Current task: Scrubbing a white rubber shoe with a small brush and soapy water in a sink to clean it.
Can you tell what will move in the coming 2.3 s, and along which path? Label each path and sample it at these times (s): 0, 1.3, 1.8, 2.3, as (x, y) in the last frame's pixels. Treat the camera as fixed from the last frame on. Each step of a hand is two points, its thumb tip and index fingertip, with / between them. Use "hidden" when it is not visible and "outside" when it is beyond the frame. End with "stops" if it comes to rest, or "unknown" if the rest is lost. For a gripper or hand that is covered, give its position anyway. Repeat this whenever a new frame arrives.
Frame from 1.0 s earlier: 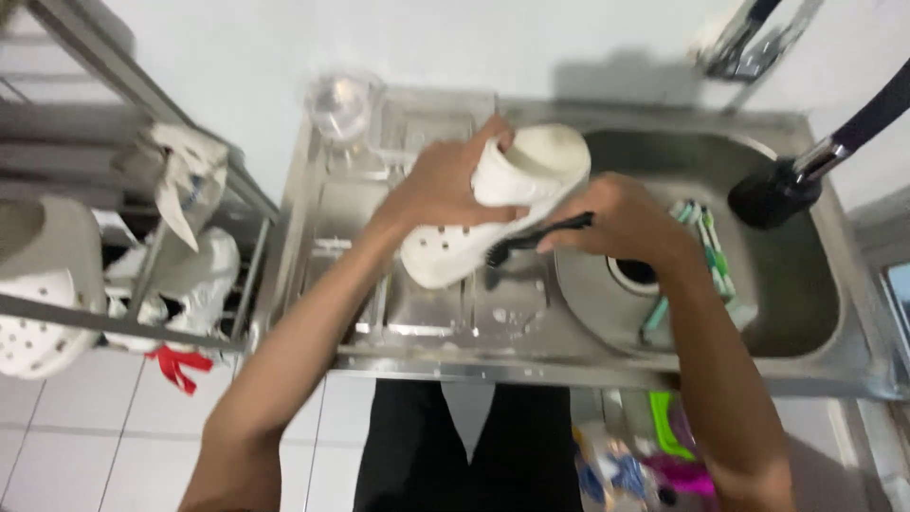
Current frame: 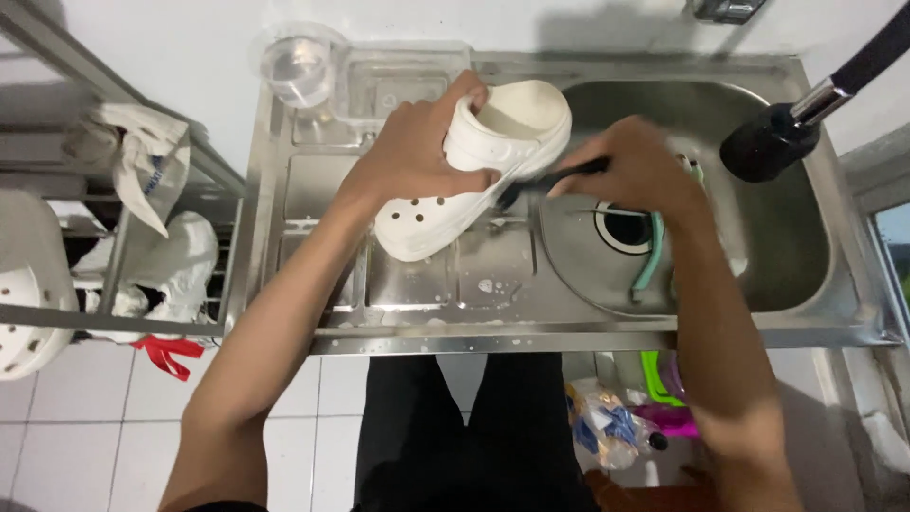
white rubber clog: (472, 174) (456, 166) (456, 161) (460, 177)
small black brush: (552, 178) (579, 141) (560, 150) (554, 151)
left hand: (496, 181)/(484, 116) (459, 140)/(457, 101) (461, 140)/(459, 98) (481, 164)/(466, 126)
right hand: (549, 199)/(552, 182) (567, 158)/(571, 147) (554, 170)/(552, 156) (548, 159)/(552, 153)

